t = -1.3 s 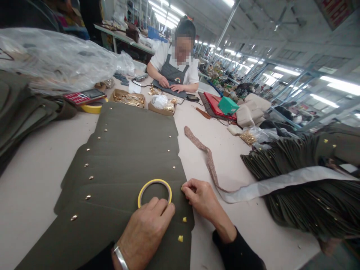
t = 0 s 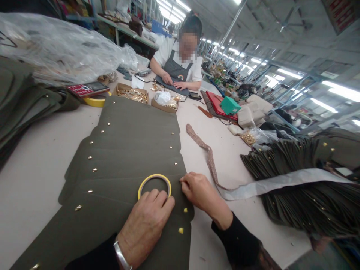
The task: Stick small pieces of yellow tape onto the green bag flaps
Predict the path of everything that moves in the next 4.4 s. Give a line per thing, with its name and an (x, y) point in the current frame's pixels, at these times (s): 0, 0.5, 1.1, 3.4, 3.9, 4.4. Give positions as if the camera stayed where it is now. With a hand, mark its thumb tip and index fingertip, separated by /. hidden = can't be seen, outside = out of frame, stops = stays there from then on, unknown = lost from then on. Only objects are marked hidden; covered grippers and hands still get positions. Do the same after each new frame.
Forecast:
left hand: (163, 207)/(168, 209) (167, 209)/(174, 206) (171, 214)/(176, 194) unknown
right hand: (185, 182)/(181, 187) (189, 205)/(185, 213) (179, 207)/(175, 210) (184, 196)/(181, 197) (189, 192)/(181, 189) (180, 201)/(173, 205)

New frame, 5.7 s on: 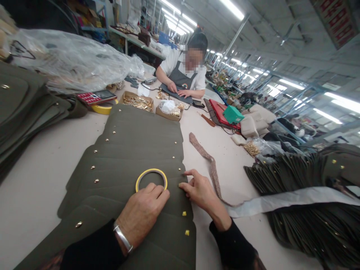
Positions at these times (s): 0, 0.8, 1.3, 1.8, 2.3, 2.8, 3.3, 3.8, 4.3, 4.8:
yellow tape roll: (151, 183) (149, 179) (160, 190) (158, 189) (157, 181) (158, 184) stops
small yellow tape piece: hidden hidden hidden hidden (192, 186) (186, 195) (187, 194) (188, 193) (184, 192) (183, 200)
left hand: (161, 199)/(165, 201) (162, 189)/(164, 192) (171, 203)/(179, 182) (170, 203)/(175, 201) (169, 196)/(170, 199) (170, 199)/(171, 205) stops
right hand: (183, 184)/(182, 178) (189, 202)/(186, 208) (182, 203)/(176, 201) (183, 204)/(177, 208) (193, 185)/(192, 190) (190, 194)/(190, 200) (187, 193)/(184, 198) (192, 192)/(188, 194) (186, 192)/(184, 188) (188, 195)/(183, 197)

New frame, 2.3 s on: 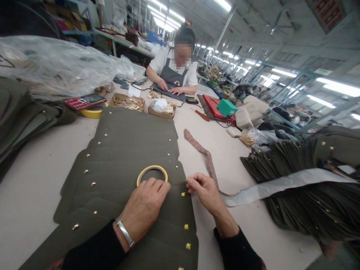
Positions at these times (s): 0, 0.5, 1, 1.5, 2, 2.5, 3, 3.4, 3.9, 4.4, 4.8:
small yellow tape piece: (187, 180) (182, 189) (183, 188) (184, 188) (180, 187) (180, 195) (179, 204) stops
left hand: (164, 192)/(166, 195) (166, 195)/(167, 200) (164, 195)/(166, 200) (164, 195)/(166, 199) (164, 195)/(167, 199) (164, 195)/(166, 199) (161, 194)/(169, 195) (166, 196)/(174, 175) (164, 195)/(166, 199) (159, 197)/(162, 200) (159, 197)/(162, 200)
right hand: (187, 179)/(187, 184) (186, 188)/(186, 194) (183, 188)/(181, 192) (187, 186)/(184, 188) (182, 187)/(180, 184) (184, 190)/(180, 192) (184, 196)/(183, 204) (175, 195)/(168, 195) (174, 193)/(171, 197) (179, 179)/(180, 184) (178, 179)/(177, 179)

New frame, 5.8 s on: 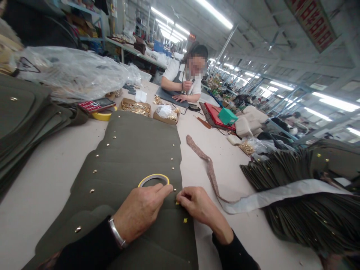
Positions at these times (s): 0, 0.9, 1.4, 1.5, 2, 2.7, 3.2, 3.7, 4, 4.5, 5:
small yellow tape piece: hidden hidden (176, 190) (175, 191) hidden hidden hidden hidden (175, 201) stops
left hand: (162, 196)/(173, 190) (167, 198)/(169, 205) (160, 196)/(164, 200) (160, 197)/(164, 201) (161, 196)/(164, 201) (164, 198)/(166, 203) (167, 193)/(173, 175) (165, 192)/(166, 197) (164, 195)/(165, 200) (160, 197)/(162, 199) (158, 195)/(162, 198)
right hand: (181, 199)/(179, 203) (177, 194)/(176, 197) (179, 189)/(179, 194) (179, 190)/(178, 195) (178, 191)/(176, 185) (179, 191)/(177, 198) (176, 193)/(170, 189) (175, 193)/(171, 196) (177, 181)/(177, 184) (176, 176)/(175, 179) (177, 177)/(173, 179)

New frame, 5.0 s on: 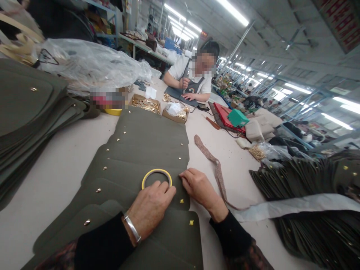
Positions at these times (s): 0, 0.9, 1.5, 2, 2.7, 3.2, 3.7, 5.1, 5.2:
yellow tape roll: (156, 181) (163, 181) (162, 179) (158, 178) (151, 168) (152, 171) (159, 176) (157, 175) (157, 175)
small yellow tape piece: hidden hidden (181, 184) (182, 180) hidden hidden hidden (181, 198) (181, 198)
left hand: (165, 194)/(169, 198) (175, 193)/(181, 178) (174, 193)/(175, 197) (165, 194)/(170, 197) (162, 182)/(164, 185) (164, 180)/(167, 181) (170, 186)/(177, 169) (166, 190)/(168, 193) (165, 190)/(168, 193)
right hand: (185, 177)/(181, 178) (182, 192)/(176, 192) (184, 182)/(184, 186) (184, 179)/(183, 183) (185, 179)/(182, 182) (185, 195)/(182, 199) (178, 185)/(172, 186) (184, 174)/(183, 179) (183, 174)/(182, 178)

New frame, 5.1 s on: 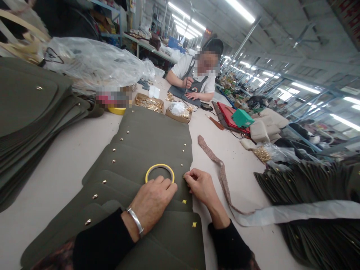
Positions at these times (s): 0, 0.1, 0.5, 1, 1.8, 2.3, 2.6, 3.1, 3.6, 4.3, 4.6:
yellow tape roll: (160, 176) (160, 176) (158, 176) (158, 178) (164, 178) (159, 171) (154, 169) (154, 170) (154, 171) (159, 174) (162, 175)
small yellow tape piece: hidden hidden (186, 176) hidden hidden (185, 198) (185, 198) (185, 198) (185, 198) hidden hidden
small yellow tape piece: hidden hidden hidden hidden hidden (186, 177) (184, 177) (179, 188) (180, 188) (181, 194) (181, 198)
left hand: (169, 192)/(171, 195) (169, 192)/(171, 196) (166, 191)/(170, 195) (169, 190)/(172, 193) (173, 188)/(179, 183) (172, 183)/(173, 186) (165, 182)/(167, 185) (165, 182)/(166, 186) (167, 184)/(166, 187) (169, 185)/(176, 183) (172, 186)/(180, 169)
right hand: (187, 176)/(186, 181) (187, 176)/(185, 180) (191, 178)/(187, 178) (186, 183)/(183, 187) (184, 189)/(179, 192) (187, 176)/(186, 179) (185, 176)/(185, 179) (184, 188)/(180, 191) (186, 192)/(182, 195) (184, 194)/(181, 201) (183, 187)/(177, 182)

